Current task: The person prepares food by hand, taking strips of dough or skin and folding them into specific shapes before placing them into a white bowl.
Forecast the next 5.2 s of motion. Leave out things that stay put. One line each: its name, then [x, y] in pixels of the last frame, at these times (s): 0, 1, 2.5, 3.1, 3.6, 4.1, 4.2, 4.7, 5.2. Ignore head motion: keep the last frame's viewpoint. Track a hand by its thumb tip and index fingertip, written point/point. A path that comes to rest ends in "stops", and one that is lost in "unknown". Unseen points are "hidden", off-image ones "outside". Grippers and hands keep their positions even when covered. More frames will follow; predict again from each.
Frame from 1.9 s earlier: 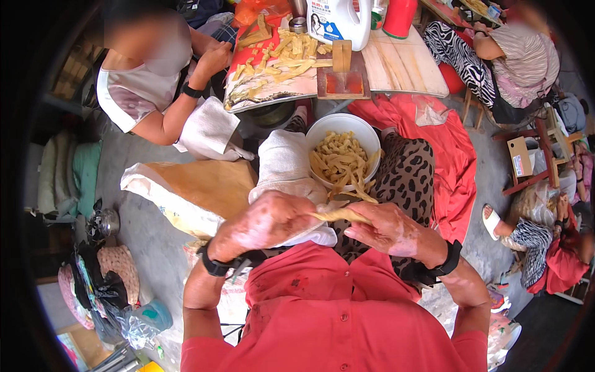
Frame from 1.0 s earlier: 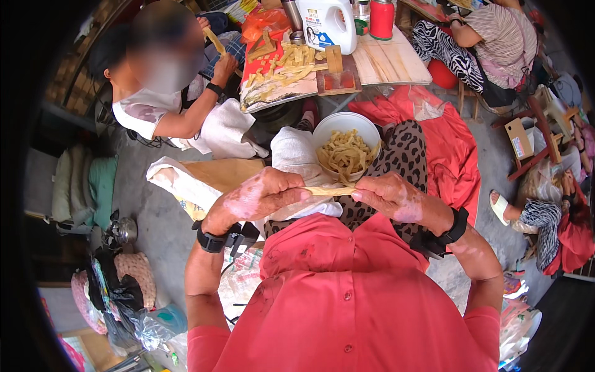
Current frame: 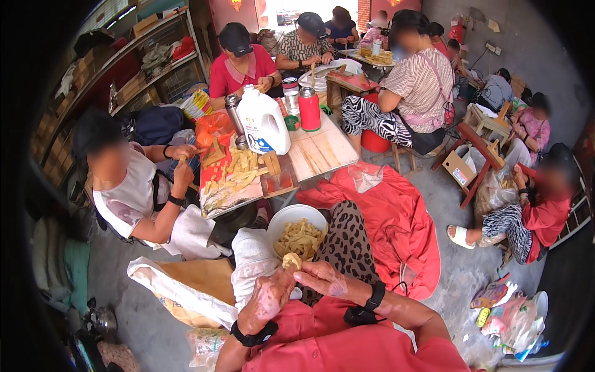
long yellow tofu skin strip: [292, 261] [286, 269] [290, 273] [293, 286] [288, 287] [283, 278] [284, 277] [300, 280] [293, 279]
left hand: [292, 281]/[294, 267] [277, 268]/[280, 262] [290, 279]/[297, 273] [283, 294]/[287, 297] [271, 297]/[273, 303] [279, 299]/[278, 269] [287, 297]/[289, 269] [298, 291]/[295, 284] [274, 284]/[273, 287]
right hand: [297, 274]/[294, 276] [291, 281]/[289, 277] [306, 273]/[301, 261] [308, 291]/[306, 272] [314, 281]/[317, 278] [309, 279]/[311, 277] [308, 278]/[312, 277] [316, 277]/[319, 276] [313, 276]/[314, 273]

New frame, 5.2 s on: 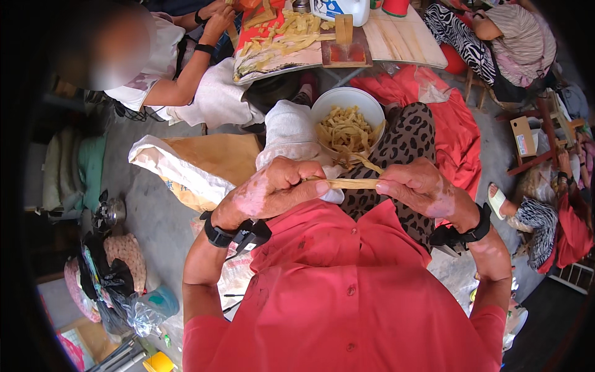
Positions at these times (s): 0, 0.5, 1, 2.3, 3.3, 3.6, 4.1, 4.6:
long yellow tofu skin strip: [353, 184] [352, 85] [352, 50] [354, 153] [331, 192] [316, 190] [313, 138] [336, 152]
left hand: [324, 186]/[319, 188] [333, 82]/[327, 93] [338, 47]/[334, 57] [333, 125]/[333, 118] [319, 201]/[320, 189] [290, 194]/[285, 196] [307, 166]/[319, 143] [336, 182]/[340, 173]
right hand: [383, 188]/[384, 184] [374, 89]/[378, 95] [369, 54]/[374, 64] [367, 158]/[369, 161] [346, 195]/[353, 191] [343, 197]/[347, 191] [328, 165]/[331, 163] [341, 168]/[334, 172]

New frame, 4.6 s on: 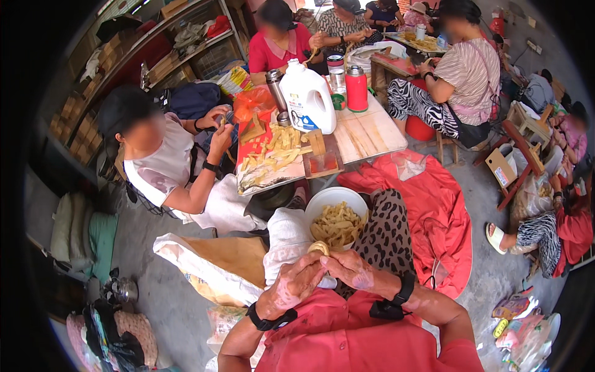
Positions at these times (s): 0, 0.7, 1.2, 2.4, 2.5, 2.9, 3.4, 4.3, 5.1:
long yellow tofu skin strip: [319, 248] [322, 247] [322, 253] [329, 264] [328, 265] [325, 263] [329, 256] [344, 282] [322, 174]
left hand: [322, 270]/[323, 263] [311, 250]/[312, 240] [321, 260]/[326, 251] [319, 266]/[327, 267] [317, 269]/[323, 271] [302, 274]/[306, 276] [328, 268]/[319, 257] [326, 291]/[317, 291] [306, 178]/[306, 184]
right hand: [323, 259]/[321, 263] [327, 256]/[326, 259] [328, 263]/[324, 261] [340, 272]/[347, 255] [343, 273]/[348, 257] [351, 265]/[360, 261] [348, 263]/[360, 260] [359, 282]/[365, 280] [336, 176]/[344, 179]

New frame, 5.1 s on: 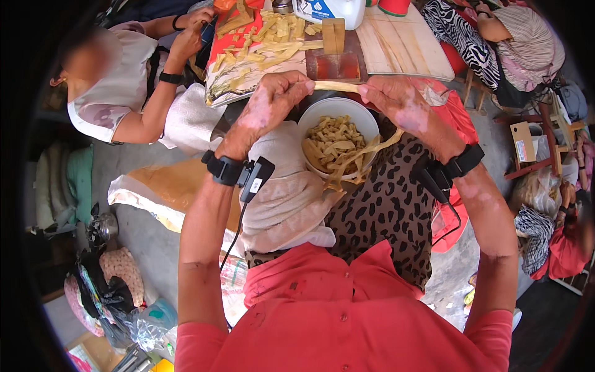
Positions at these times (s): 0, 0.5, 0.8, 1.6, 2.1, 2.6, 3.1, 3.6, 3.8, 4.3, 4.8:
long yellow tofu skin strip: [337, 86] [344, 59] [360, 77] [347, 212] [318, 234] [327, 249] [295, 203] [335, 204] [343, 202] [336, 212] [334, 224]
left hand: [310, 88]/[308, 96] [323, 58]/[322, 66] [317, 63]/[313, 73] [331, 204]/[336, 182] [288, 235]/[288, 232] [311, 260]/[307, 250] [276, 232]/[298, 216] [328, 232]/[339, 226] [323, 231]/[323, 224] [320, 217]/[322, 197] [328, 232]/[340, 227]
right hand: [361, 94]/[370, 101] [364, 63]/[370, 74] [372, 80]/[377, 92] [362, 219]/[370, 221] [347, 243]/[360, 240] [344, 251]/[348, 247] [328, 230]/[335, 228] [341, 225]/[338, 228] [344, 216]/[339, 219] [338, 233]/[331, 221] [340, 237]/[350, 236]

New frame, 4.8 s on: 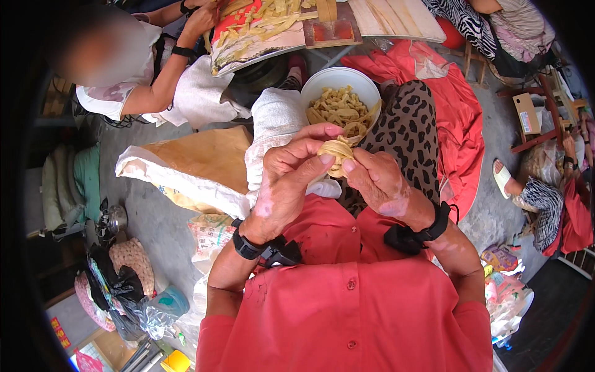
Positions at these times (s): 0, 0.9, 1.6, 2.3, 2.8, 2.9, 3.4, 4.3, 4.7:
long yellow tofu skin strip: [336, 154] [344, 165] [347, 168] [364, 181] [355, 192] [340, 160] [332, 43] [348, 36] [367, 76]
left hand: [330, 159]/[341, 154] [338, 173]/[347, 173] [344, 195]/[346, 155] [339, 188]/[344, 178] [324, 191]/[320, 191] [310, 159]/[305, 159] [308, 41]/[307, 50] [314, 26]/[309, 33] [317, 67]/[313, 65]
right hand: [343, 169]/[353, 171] [352, 177]/[363, 161] [374, 176]/[381, 170] [390, 189]/[394, 180] [382, 195]/[389, 189] [371, 171]/[376, 163] [355, 45]/[363, 49] [358, 38]/[363, 46] [380, 81]/[389, 90]

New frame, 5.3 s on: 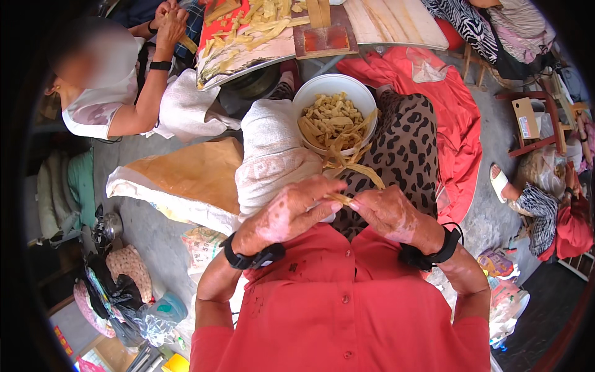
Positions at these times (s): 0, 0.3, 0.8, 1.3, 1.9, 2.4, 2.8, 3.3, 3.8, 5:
long yellow tofu skin strip: [342, 199] [328, 212] [317, 212] [278, 221] [321, 178] [328, 179] [318, 197] [319, 204] [320, 220] [333, 209]
left hand: [333, 206]/[340, 186] [302, 213]/[306, 207] [303, 227]/[306, 199] [230, 228]/[233, 241] [304, 208]/[321, 187] [306, 209]/[306, 197] [298, 187]/[302, 168] [318, 212]/[324, 197] [305, 221]/[325, 221] [323, 212]/[341, 212]
right hand: [356, 207]/[360, 205] [351, 219]/[364, 216] [336, 221]/[349, 217] [324, 227]/[327, 219] [325, 208]/[314, 200] [337, 186]/[321, 176] [325, 210]/[329, 207] [325, 219]/[332, 215] [328, 229]/[340, 224] [347, 213]/[355, 197]

